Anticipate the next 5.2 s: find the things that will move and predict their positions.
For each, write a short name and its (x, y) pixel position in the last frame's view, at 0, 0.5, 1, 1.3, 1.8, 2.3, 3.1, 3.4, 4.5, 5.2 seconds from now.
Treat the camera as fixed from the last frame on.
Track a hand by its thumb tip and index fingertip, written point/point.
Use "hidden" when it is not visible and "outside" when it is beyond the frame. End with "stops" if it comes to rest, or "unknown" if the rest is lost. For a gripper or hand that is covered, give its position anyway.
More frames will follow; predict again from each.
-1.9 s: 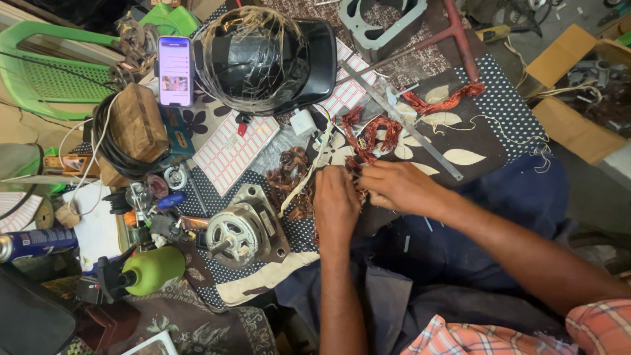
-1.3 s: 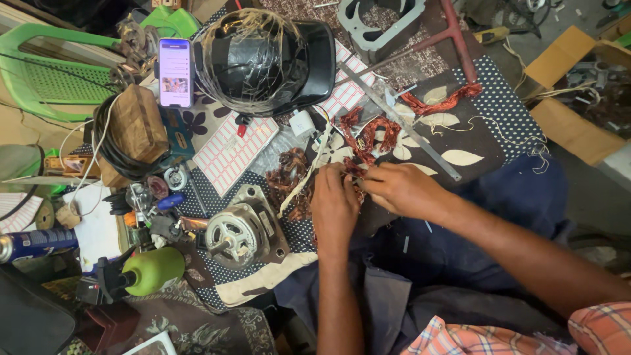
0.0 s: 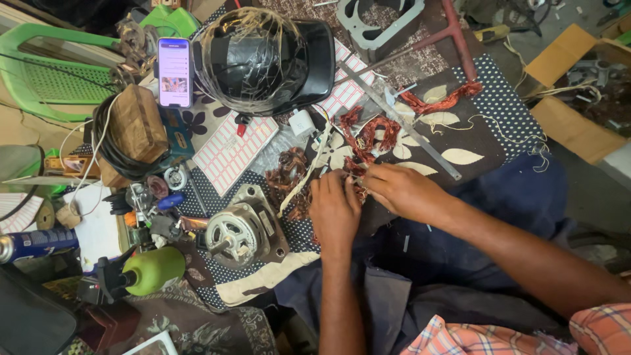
copper wire coil bundle: (356, 178) (360, 179) (358, 182) (355, 183) (355, 193) (370, 209) (374, 207) (368, 199) (362, 189) (363, 197)
left hand: (350, 178)/(343, 175) (349, 177)/(342, 175) (346, 181)/(340, 175) (344, 183)/(339, 177) (342, 195)/(340, 192) (361, 210)/(361, 201) (363, 206)/(362, 178) (362, 200)/(351, 184) (365, 196)/(347, 179) (363, 200)/(357, 191)
right hand: (371, 195)/(367, 185) (379, 201)/(375, 194) (373, 200)/(377, 182) (366, 200)/(367, 190) (369, 188)/(362, 180) (367, 201)/(353, 196) (367, 197)/(351, 193) (364, 185)/(352, 183) (365, 204)/(355, 178) (369, 194)/(356, 182)

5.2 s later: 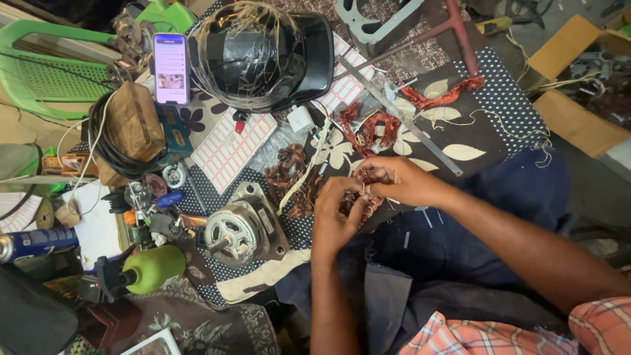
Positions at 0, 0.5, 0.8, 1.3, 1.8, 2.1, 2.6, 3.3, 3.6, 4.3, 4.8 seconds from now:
left hand: (363, 197)/(357, 188) (361, 190)/(351, 177) (363, 192)/(352, 182) (360, 187)/(356, 177) (360, 179)/(355, 175) (357, 176)/(352, 170) (357, 178)/(352, 169) (368, 200)/(374, 191) (371, 204)/(373, 193) (360, 180)/(355, 169) (357, 184)/(347, 167)
right hand: (369, 190)/(356, 178) (374, 198)/(370, 186) (371, 198)/(368, 187) (374, 191)/(375, 189) (374, 185)/(372, 187) (379, 187)/(378, 193) (382, 194)/(377, 186) (389, 186)/(387, 179) (389, 186)/(388, 179) (376, 207)/(364, 191) (371, 206)/(370, 192)

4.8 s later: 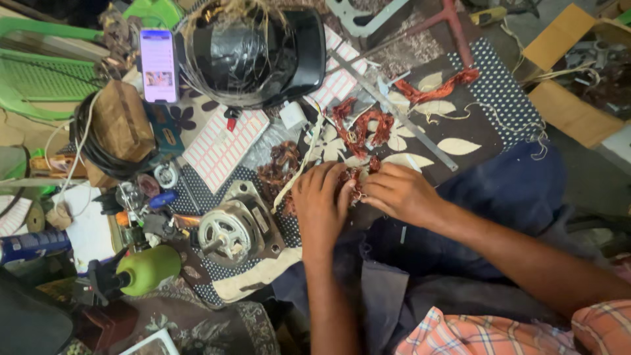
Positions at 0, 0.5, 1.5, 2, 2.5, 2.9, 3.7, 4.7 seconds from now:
copper wire coil bundle: (355, 183) (352, 184) (352, 186) (346, 186) (348, 178) (342, 181) (339, 181) (335, 179)
hacksaw blade: (394, 110) (394, 110) (394, 110) (390, 113) (360, 155) (339, 151) (335, 163) (332, 162)
left hand: (351, 181)/(342, 164) (344, 187)/(342, 175) (338, 196)/(351, 180) (360, 204)/(339, 168) (357, 189)/(334, 162) (360, 185)/(324, 167) (330, 180)/(320, 180) (325, 177)/(314, 167)
right hand: (366, 202)/(365, 188) (371, 198)/(370, 189) (372, 196)/(375, 189) (417, 150)/(422, 137) (399, 187)/(394, 166) (383, 192)/(379, 178) (372, 198)/(370, 185) (372, 199)/(369, 185)

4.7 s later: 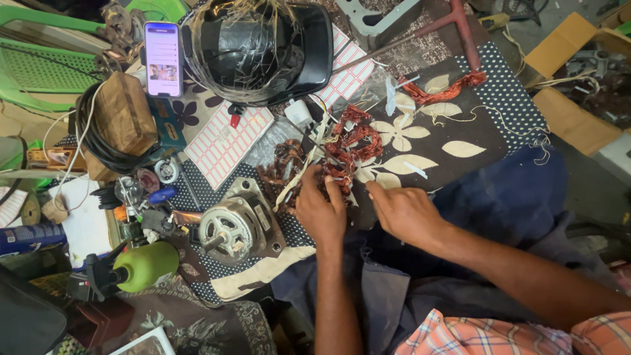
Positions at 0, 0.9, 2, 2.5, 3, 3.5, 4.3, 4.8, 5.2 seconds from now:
hacksaw blade: (335, 162) (334, 162) (368, 188) (332, 163) (332, 162) (377, 199) (328, 160) (370, 191) (379, 119)
right hand: (374, 200)/(372, 185) (374, 198)/(369, 183) (407, 226)/(404, 210) (371, 199)/(366, 185) (371, 199)/(367, 187) (416, 238)/(410, 220) (371, 198)/(366, 185) (409, 224)/(407, 210) (405, 152)/(408, 139)

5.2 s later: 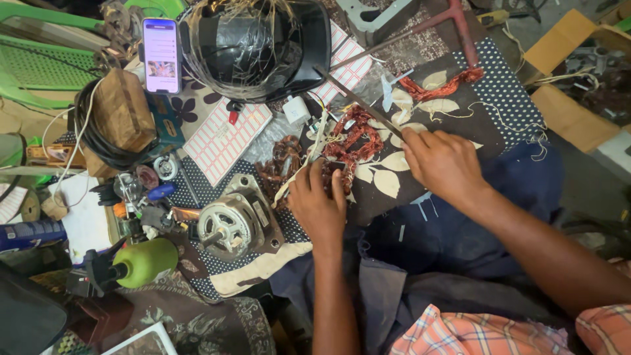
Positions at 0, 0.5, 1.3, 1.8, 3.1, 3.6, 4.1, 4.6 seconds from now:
copper wire coil bundle: (336, 177) (338, 179) (341, 180) (341, 181) (343, 178) (350, 166) (354, 164) (351, 173)
left hand: (335, 172)/(319, 160) (350, 186)/(349, 170) (345, 185)/(341, 174) (346, 183)/(337, 174) (349, 184)/(347, 170) (351, 175)/(349, 164) (347, 170)/(351, 165) (347, 169)/(352, 162)
right hand: (403, 149)/(406, 135) (372, 177)/(369, 164) (357, 180)/(350, 175) (359, 177)/(356, 175) (358, 176)/(356, 170) (361, 176)/(363, 170) (364, 176)/(365, 168) (361, 171)/(363, 166)

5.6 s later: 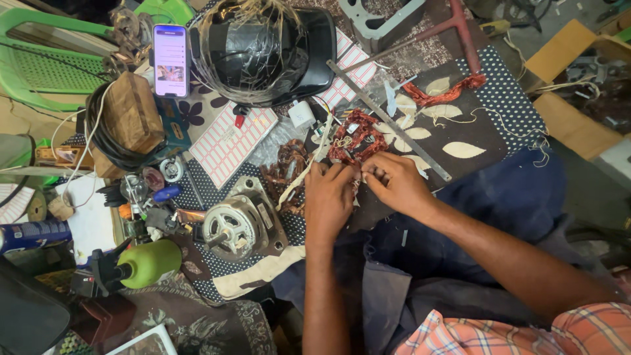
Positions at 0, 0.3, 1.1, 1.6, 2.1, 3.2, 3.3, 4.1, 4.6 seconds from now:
copper wire coil bundle: (354, 179) (354, 178) (351, 180) (347, 184) (350, 185) (347, 187) (346, 190) (362, 196) (361, 192)
left hand: (349, 183)/(357, 169) (348, 182)/(355, 175) (351, 180)/(353, 173) (360, 182)/(356, 176) (351, 178)/(348, 174) (333, 185)/(332, 182) (333, 188)/(333, 186) (355, 205)/(347, 205) (349, 196)/(343, 193)
right hand: (365, 175)/(367, 171) (366, 178)/(363, 172) (366, 177)/(362, 172) (365, 175)/(363, 171) (365, 185)/(357, 176) (365, 180)/(365, 175) (366, 178)/(361, 176) (366, 146)/(360, 145) (375, 162)/(375, 152)

